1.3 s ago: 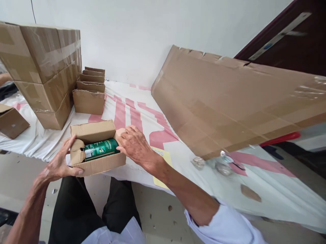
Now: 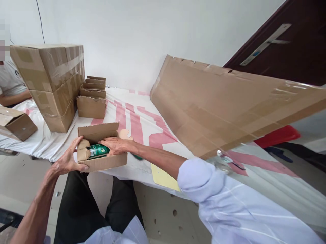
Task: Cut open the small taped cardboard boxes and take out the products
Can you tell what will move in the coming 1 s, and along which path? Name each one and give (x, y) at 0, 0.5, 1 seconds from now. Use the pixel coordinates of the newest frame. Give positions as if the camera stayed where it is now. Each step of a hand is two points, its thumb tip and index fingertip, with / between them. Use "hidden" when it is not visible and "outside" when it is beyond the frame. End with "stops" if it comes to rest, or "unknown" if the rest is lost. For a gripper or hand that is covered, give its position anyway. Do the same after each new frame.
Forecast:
small cardboard box: (102, 149) (103, 148) (111, 154)
green can: (99, 149) (102, 134) (112, 132)
left hand: (88, 167)/(84, 136) (89, 158)/(86, 131) (92, 141)/(85, 110)
right hand: (106, 157)/(99, 147) (109, 143)/(103, 123) (116, 140)/(109, 119)

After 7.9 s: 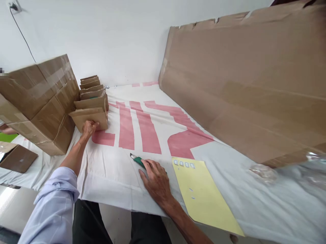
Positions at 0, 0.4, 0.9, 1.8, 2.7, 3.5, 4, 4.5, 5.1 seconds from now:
small cardboard box with torn top: (16, 157) (16, 157) (16, 157) (16, 157) (16, 157) (16, 158) (44, 165) (76, 171) (107, 178)
left hand: (99, 124)/(96, 124) (100, 127)/(97, 126) (103, 125)/(100, 124) (85, 187)/(84, 177) (21, 185)/(19, 182) (5, 160)/(6, 162) (30, 173)/(32, 181) (38, 171)/(37, 165) (76, 205)/(78, 162)
right hand: (141, 168)/(139, 161) (141, 169)/(139, 161) (142, 169)/(140, 161) (144, 172)/(141, 165) (144, 174)/(141, 167) (144, 173)/(141, 167) (144, 173)/(141, 166) (144, 172)/(141, 166) (144, 171)/(140, 164)

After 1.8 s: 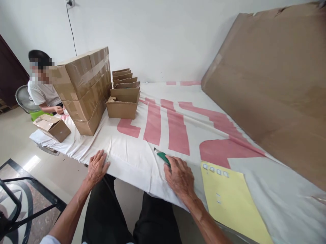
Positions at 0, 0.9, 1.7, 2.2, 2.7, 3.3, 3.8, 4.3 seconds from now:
small cardboard box with torn top: (52, 128) (52, 128) (54, 128) (75, 138) (99, 149) (127, 161) (129, 161) (144, 156)
small white sticker: hidden hidden hidden (85, 144) hidden hidden hidden (115, 154)
left hand: (107, 162)/(107, 155) (61, 147)/(59, 145) (53, 126)/(52, 128) (73, 138)/(72, 144) (80, 136)/(77, 133) (108, 167)/(108, 139) (112, 168)/(115, 152) (126, 177)/(115, 142)

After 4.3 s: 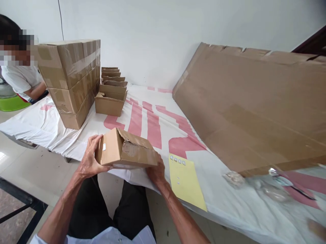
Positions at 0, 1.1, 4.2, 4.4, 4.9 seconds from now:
small cardboard box with torn top: (127, 150) (126, 150) hidden (113, 149) (113, 150)
small white sticker: (104, 147) (122, 149) (191, 159) (190, 159) (192, 160)
left hand: (113, 168)/(105, 136) (130, 166)/(119, 135) unknown
right hand: (146, 159)/(146, 153) (124, 148)/(124, 153) (193, 161)/(187, 161) (191, 159)/(184, 156) (155, 149)/(150, 148)

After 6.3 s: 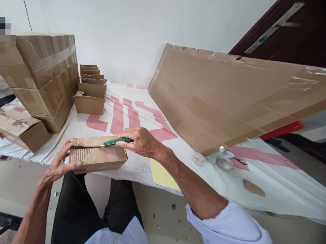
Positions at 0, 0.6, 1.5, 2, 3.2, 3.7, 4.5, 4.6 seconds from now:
small cardboard box with torn top: (98, 154) (100, 154) (100, 149) (101, 154) (102, 156) (101, 147) (97, 147) (97, 147)
green utility knife: (117, 141) (131, 141) (131, 152) (132, 154) stops
yellow snack box: hidden hidden hidden (105, 157) (101, 153) (105, 129) (93, 111) (94, 107)
left hand: (81, 161)/(82, 146) (84, 161)/(83, 146) (84, 165)/(79, 134) (77, 159)/(79, 137) (87, 176)/(83, 138) (86, 155)/(81, 125) (87, 122)/(73, 108) (82, 123)/(68, 113)
right hand: (117, 141)/(117, 144) (129, 142)/(137, 144) (131, 146)/(127, 142) (122, 164)/(120, 169) (106, 156)/(107, 151) (113, 129)/(109, 118) (125, 111)/(127, 87) (124, 119)/(125, 94)

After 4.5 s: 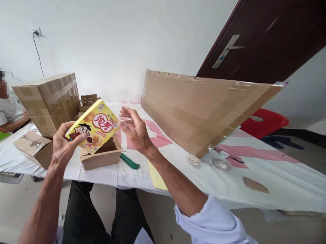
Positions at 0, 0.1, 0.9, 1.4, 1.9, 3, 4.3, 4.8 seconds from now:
small cardboard box with torn top: (101, 156) (101, 156) (101, 156) (101, 156) (101, 156) (99, 146) (96, 155) (99, 160)
yellow snack box: (94, 127) (94, 124) (96, 130) (96, 132) (97, 124) (164, 120) (114, 130) (100, 126)
left hand: (90, 134)/(80, 126) (86, 134)/(77, 130) (94, 136)/(92, 140) (92, 138)/(92, 140) (94, 134)/(91, 133) (89, 157)/(91, 154) (82, 166)/(86, 162) (87, 171)/(88, 164)
right hand: (114, 125)/(115, 109) (114, 130)/(114, 114) (102, 131)/(99, 129) (100, 131)/(98, 132) (103, 126)/(101, 122) (166, 130)/(168, 128) (116, 138)/(119, 135) (105, 134)/(104, 130)

